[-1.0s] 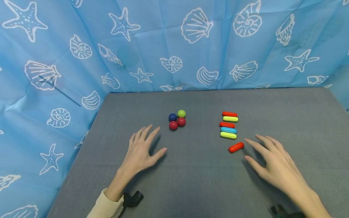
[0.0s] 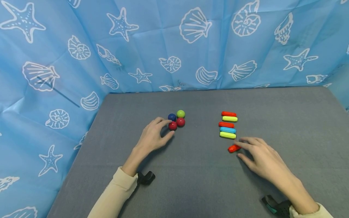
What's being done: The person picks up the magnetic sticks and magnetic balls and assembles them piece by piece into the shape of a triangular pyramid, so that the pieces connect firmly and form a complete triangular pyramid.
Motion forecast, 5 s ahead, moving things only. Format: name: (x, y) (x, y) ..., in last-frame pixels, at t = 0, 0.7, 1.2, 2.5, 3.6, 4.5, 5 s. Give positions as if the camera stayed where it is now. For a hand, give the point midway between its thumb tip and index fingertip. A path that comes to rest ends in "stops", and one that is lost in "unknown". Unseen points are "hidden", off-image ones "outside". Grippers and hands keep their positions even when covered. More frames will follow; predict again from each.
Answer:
red magnetic ball: (173, 126) (172, 129) (172, 131) (172, 139) (179, 147) (175, 149) (173, 150)
red magnetic stick: (235, 148) (235, 153) (233, 154) (216, 151) (195, 146) (186, 149) (185, 150)
left hand: (176, 127) (178, 128) (178, 132) (180, 141) (185, 150) stops
right hand: (239, 150) (237, 157) (236, 158) (219, 154) (198, 148) (190, 150) (192, 150)

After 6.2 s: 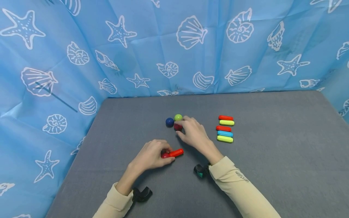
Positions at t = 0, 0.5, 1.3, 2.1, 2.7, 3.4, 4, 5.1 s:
red magnetic ball: (165, 154) (165, 154) (165, 154) (165, 153) (165, 153) hidden hidden (170, 173)
red magnetic ball: (178, 127) (178, 127) (184, 134) (189, 142) (187, 145) (188, 146) (183, 143) (170, 146)
red magnetic stick: (177, 153) (177, 153) (177, 153) (176, 152) (176, 151) (177, 151) (175, 150) (170, 161)
left hand: (177, 157) (176, 156) (176, 156) (176, 155) (177, 155) (181, 153) (179, 152) (176, 147)
right hand: (179, 128) (179, 129) (184, 136) (190, 144) (188, 148) (188, 148) (203, 139) (225, 142)

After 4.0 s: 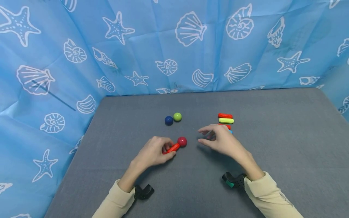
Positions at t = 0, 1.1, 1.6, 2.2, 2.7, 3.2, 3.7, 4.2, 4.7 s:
red magnetic ball: hidden (169, 171) (181, 173) (188, 178) (199, 175) (202, 173) (204, 172) (204, 172) (205, 169)
red magnetic ball: (182, 142) (169, 145) (169, 148) (174, 154) (177, 157) (179, 158) stops
red magnetic stick: (174, 148) (169, 159) (175, 162) (181, 166) (188, 166) (190, 165) stops
yellow-green magnetic stick: hidden (224, 138) (224, 140) (217, 141) (207, 143) (198, 146) (190, 150) stops
left hand: (178, 151) (176, 145) (178, 149) (180, 155) (184, 159) (185, 160) stops
right hand: (203, 138) (224, 140) (222, 143) (216, 143) (207, 146) (199, 149) (192, 154) (191, 156) (194, 150)

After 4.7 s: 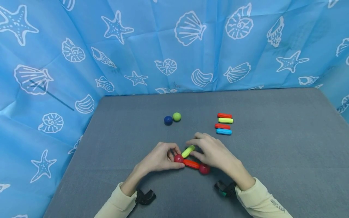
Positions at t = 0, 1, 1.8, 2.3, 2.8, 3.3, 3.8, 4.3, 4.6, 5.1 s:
red magnetic ball: (204, 169) (205, 162) (204, 161) (204, 161) (204, 161) (204, 163) (204, 162) (199, 159) (195, 159) (188, 160)
red magnetic ball: (178, 159) (178, 159) (178, 159) (178, 158) (178, 158) (178, 158) (178, 159) (174, 157) (170, 157) (163, 157)
red magnetic stick: (191, 164) (192, 161) (191, 161) (191, 160) (191, 160) (191, 161) (191, 161) (187, 158) (183, 159) (175, 159)
yellow-green magnetic stick: (188, 151) (186, 150) (186, 149) (185, 149) (186, 149) (184, 149) (185, 149) (180, 148) (176, 148) (170, 148)
light blue magnetic stick: (224, 131) (224, 136) (218, 138) (201, 144) (199, 146) (197, 148) (196, 148) (192, 147) (188, 148) (182, 148)
left hand: (186, 162) (185, 162) (185, 161) (185, 161) (185, 161) (185, 161) (185, 162) (181, 160) (177, 159) (170, 159)
right hand: (193, 150) (224, 138) (221, 139) (204, 145) (201, 148) (199, 151) (199, 150) (195, 144) (193, 137) (186, 128)

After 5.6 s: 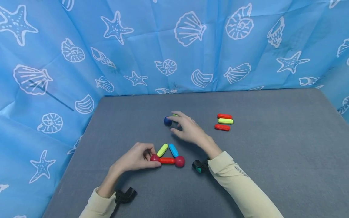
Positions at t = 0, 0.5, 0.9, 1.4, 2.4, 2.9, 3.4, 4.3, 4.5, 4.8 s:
red magnetic ball: (179, 162) (179, 162) (180, 162) (181, 163) (188, 161) (190, 161) stops
red magnetic ball: (154, 159) (154, 160) (154, 160) (156, 160) (163, 159) stops
red magnetic stick: (167, 161) (167, 161) (167, 162) (169, 161) (176, 161) stops
yellow-green magnetic stick: (162, 150) (162, 151) (162, 151) (164, 150) (170, 149) stops
light blue magnetic stick: (173, 150) (173, 150) (174, 151) (175, 151) (182, 149) (183, 149) (185, 150) (184, 146) stops
dark blue magnetic ball: (168, 121) (170, 127) (171, 131) (176, 135) (180, 135) (178, 138) stops
left hand: (162, 161) (161, 162) (161, 163) (163, 163) (170, 162) stops
right hand: (172, 124) (168, 126) (171, 132) (175, 137) (181, 136) (179, 139) (180, 140) (223, 129) (223, 130) (223, 132)

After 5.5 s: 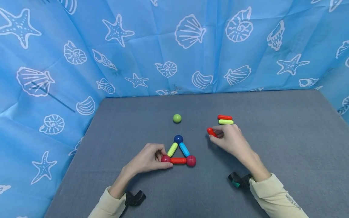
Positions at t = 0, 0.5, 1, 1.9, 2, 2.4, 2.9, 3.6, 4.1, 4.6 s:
red magnetic ball: (191, 161) (191, 161) (191, 161) (190, 166) (190, 166) (189, 168) (177, 170) (178, 171) (175, 172) (174, 167)
red magnetic ball: (165, 160) (165, 160) (165, 160) (165, 160) (165, 160) (166, 155) (169, 145) (176, 144) (176, 145) (178, 141)
red magnetic stick: (178, 160) (178, 160) (178, 160) (178, 160) (178, 160) (177, 161) (172, 157) (176, 155) stops
yellow-green magnetic stick: (172, 150) (172, 150) (172, 150) (172, 150) (172, 150) (177, 148) (180, 147) (186, 149) stops
light blue magnetic stick: (184, 150) (184, 150) (184, 150) (184, 150) (184, 150) (188, 154) (186, 159) (187, 162) (186, 164) (185, 161)
dark blue magnetic ball: (178, 139) (178, 139) (178, 139) (178, 139) (178, 139) (187, 142) (193, 148) (198, 154) (197, 157) (197, 159)
red magnetic stick: (213, 133) (196, 142) (186, 152) (183, 154) (183, 154) (184, 157) (177, 158) (179, 159) (178, 160) (177, 156)
yellow-green magnetic stick: (226, 122) (226, 122) (226, 122) (226, 122) (226, 122) (226, 122) (222, 123) (225, 130) (203, 137) (191, 147)
left hand: (172, 163) (173, 162) (173, 162) (172, 163) (172, 163) (174, 158) (173, 145) (181, 154) (181, 155) (180, 159)
right hand: (215, 134) (198, 144) (188, 153) (184, 155) (184, 155) (206, 132) (223, 125) (225, 130) (205, 139) (192, 148)

